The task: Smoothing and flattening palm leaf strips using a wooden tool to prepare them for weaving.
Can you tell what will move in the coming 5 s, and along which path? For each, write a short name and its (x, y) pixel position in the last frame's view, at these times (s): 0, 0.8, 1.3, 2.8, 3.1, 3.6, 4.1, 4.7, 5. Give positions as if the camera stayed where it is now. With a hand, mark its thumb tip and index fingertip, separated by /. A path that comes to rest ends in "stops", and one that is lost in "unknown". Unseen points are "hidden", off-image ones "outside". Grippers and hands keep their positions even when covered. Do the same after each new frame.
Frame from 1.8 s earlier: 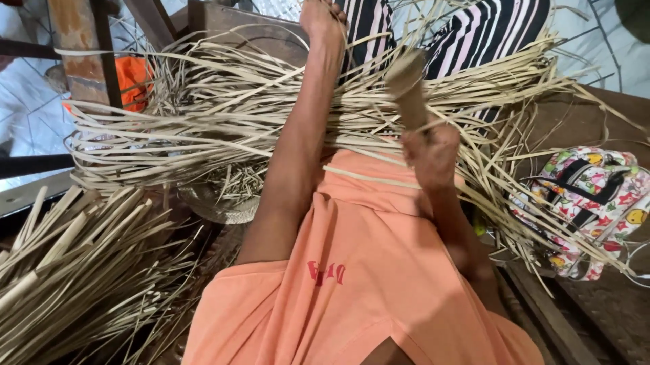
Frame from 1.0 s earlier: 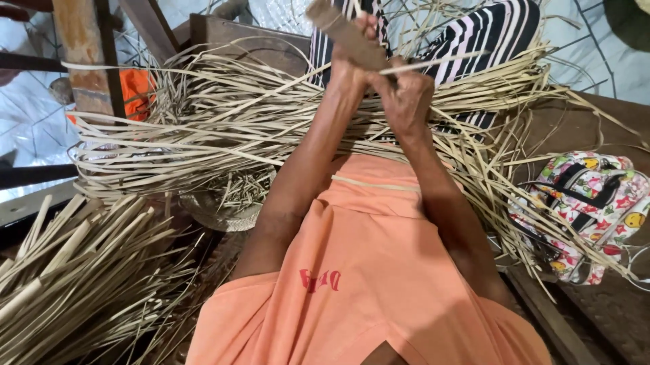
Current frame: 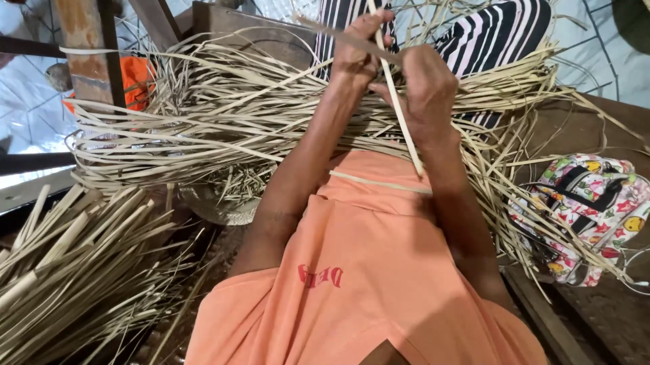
flat wooden stick: (376, 51) (415, 104) (467, 72) (441, 43) (381, 39) (374, 57) (366, 129) (378, 30) (365, 37)
single palm leaf strip: (394, 96) (385, 32) (441, 19) (423, 96) (407, 89) (451, 70) (369, 90) (436, 45) (425, 48)
left hand: (372, 13)/(378, 9) outside/(352, 1) outside outside/(359, 5) (384, 23)/(383, 31) (387, 27)/(380, 34) outside (372, 5)/(385, 5) (369, 4)/(376, 14)
right hand: (375, 82)/(402, 68) (375, 154)/(400, 161) (427, 100)/(437, 88) (410, 88)/(438, 71) (376, 58)/(406, 54) (375, 66)/(396, 71) (371, 139)/(390, 135) (378, 56)/(393, 62) (371, 65)/(399, 83)

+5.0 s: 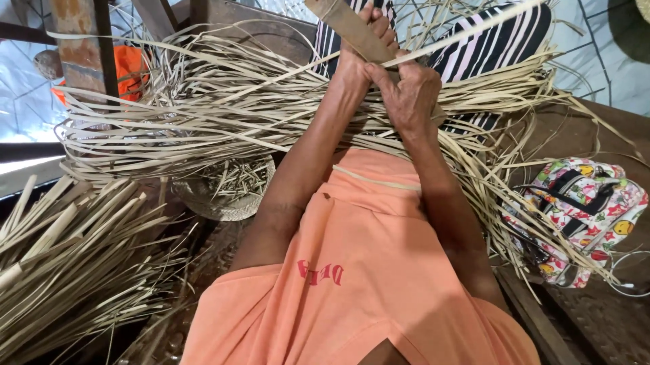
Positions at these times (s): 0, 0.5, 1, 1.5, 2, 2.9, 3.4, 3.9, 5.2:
flat wooden stick: (364, 39) (349, 90) (501, 53) (351, 36) (505, 119) (544, 19) (469, 1) outside (576, 129)
single palm leaf strip: (421, 52) (366, 87) (366, 24) (407, 53) outside outside (466, 39) (501, 12) outside
left hand: (367, 5)/(373, 16) outside outside outside/(355, 3) outside outside outside outside outside
right hand: (369, 67)/(395, 86) (360, 110)/(384, 117) (440, 95)/(462, 99) (361, 66)/(381, 70) (458, 148)/(457, 153) (480, 52)/(490, 47) (431, 53)/(443, 36) (459, 16)/(435, 30) (498, 141)/(503, 143)

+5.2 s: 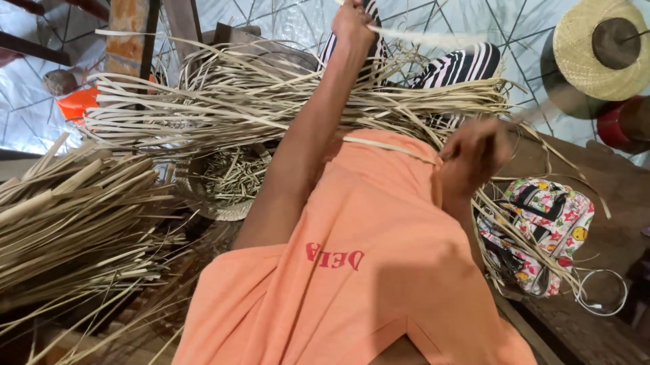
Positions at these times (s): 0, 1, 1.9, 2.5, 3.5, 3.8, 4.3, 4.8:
flat wooden stick: (513, 122) (414, 39) (405, 45) (427, 51) (399, 55) (395, 74) (385, 95) (403, 69)
single palm leaf strip: (406, 35) (403, 97) (436, 99) (423, 91) (429, 134) (449, 113) (427, 121) (421, 144)
left hand: (350, 2)/(354, 3) (380, 30)/(391, 29) (382, 35)/(390, 37) (354, 23)/(358, 27) (415, 61)/(415, 52) (390, 37)/(390, 39) (373, 35)/(372, 37) (413, 65)/(411, 58)
right hand: (459, 138)/(463, 136) (397, 93)/(405, 86) (406, 84)/(410, 88) (416, 92)/(422, 92) (406, 81)/(424, 92) (401, 91)/(418, 104) (389, 106)/(407, 105) (405, 89)/(423, 93)

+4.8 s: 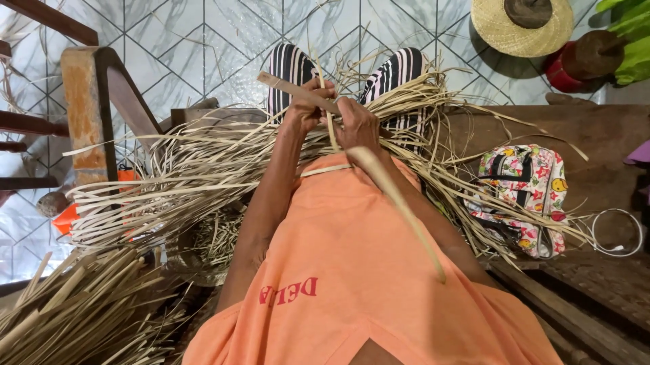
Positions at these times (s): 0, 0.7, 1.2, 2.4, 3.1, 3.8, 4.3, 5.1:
flat wooden stick: (313, 98) (307, 111) (302, 103) (294, 99) (292, 102) (301, 126) (335, 74) (318, 74)
single palm leaf strip: (361, 154) (376, 112) (356, 146) (344, 116) (332, 102) (341, 124) (348, 87) (365, 74)
left hand: (333, 89)/(330, 84) (313, 79)/(314, 78) (330, 103)/(331, 102) (313, 74)/(320, 72) (282, 83)/(310, 80) (275, 70)/(279, 64) (278, 84)/(309, 79) (308, 70)/(319, 74)
right hand: (322, 113)/(338, 112) (317, 119)/(335, 120) (311, 116)/(329, 119) (301, 118)/(319, 113) (307, 119)/(323, 116) (311, 145)/(320, 146) (333, 92)/(345, 106) (321, 94)/(335, 101)

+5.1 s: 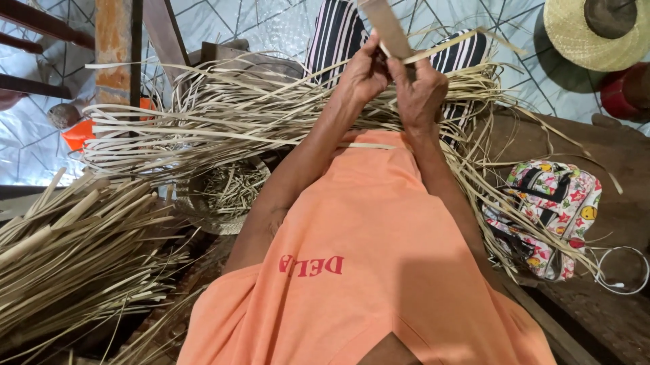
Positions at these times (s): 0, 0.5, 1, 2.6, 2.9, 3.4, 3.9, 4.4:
flat wooden stick: (392, 35) (353, 85) (390, 43) (362, 133) (396, 78) (388, 77) (550, 119) (450, 54)
single palm leaf strip: (442, 47) (388, 85) (408, 75) (349, 99) (346, 65) (394, 72) (482, 85) (484, 105)
left hand: (375, 29)/(385, 36) (343, 24)/(343, 33) (324, 24)/(355, 26) (295, 43)/(301, 42) (295, 22)/(298, 25) (405, 59)/(404, 68) (399, 55)/(395, 55) (422, 106)/(411, 111)
right hand: (390, 59)/(401, 71) (361, 103)/(378, 111) (394, 76)/(407, 99) (366, 151)/(384, 152) (390, 110)/(392, 110) (391, 98)/(393, 106) (535, 110)/(541, 100) (423, 99)/(428, 84)

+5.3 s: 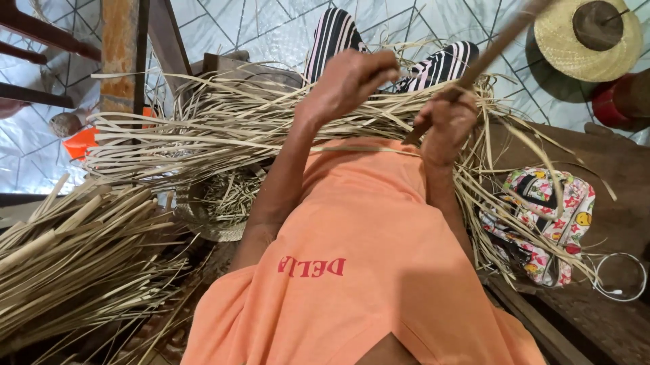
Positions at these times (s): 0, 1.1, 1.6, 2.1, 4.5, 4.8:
flat wooden stick: (475, 69) (419, 68) (409, 89) (423, 70) hidden (409, 55)
single palm leaf strip: (498, 122) (490, 110) (378, 101) (391, 82) (318, 27) (366, 51)
left hand: (397, 73)/(392, 77) (394, 84)/(395, 86) (296, 21)/(300, 15) (321, 23)/(313, 8) (322, 29)/(331, 31) (361, 43)/(371, 44)
right hand: (444, 102)/(445, 89) (407, 100)/(399, 122) (399, 125)/(392, 117) (411, 93)/(401, 103) (534, 89)/(540, 69) (390, 76)/(395, 65)

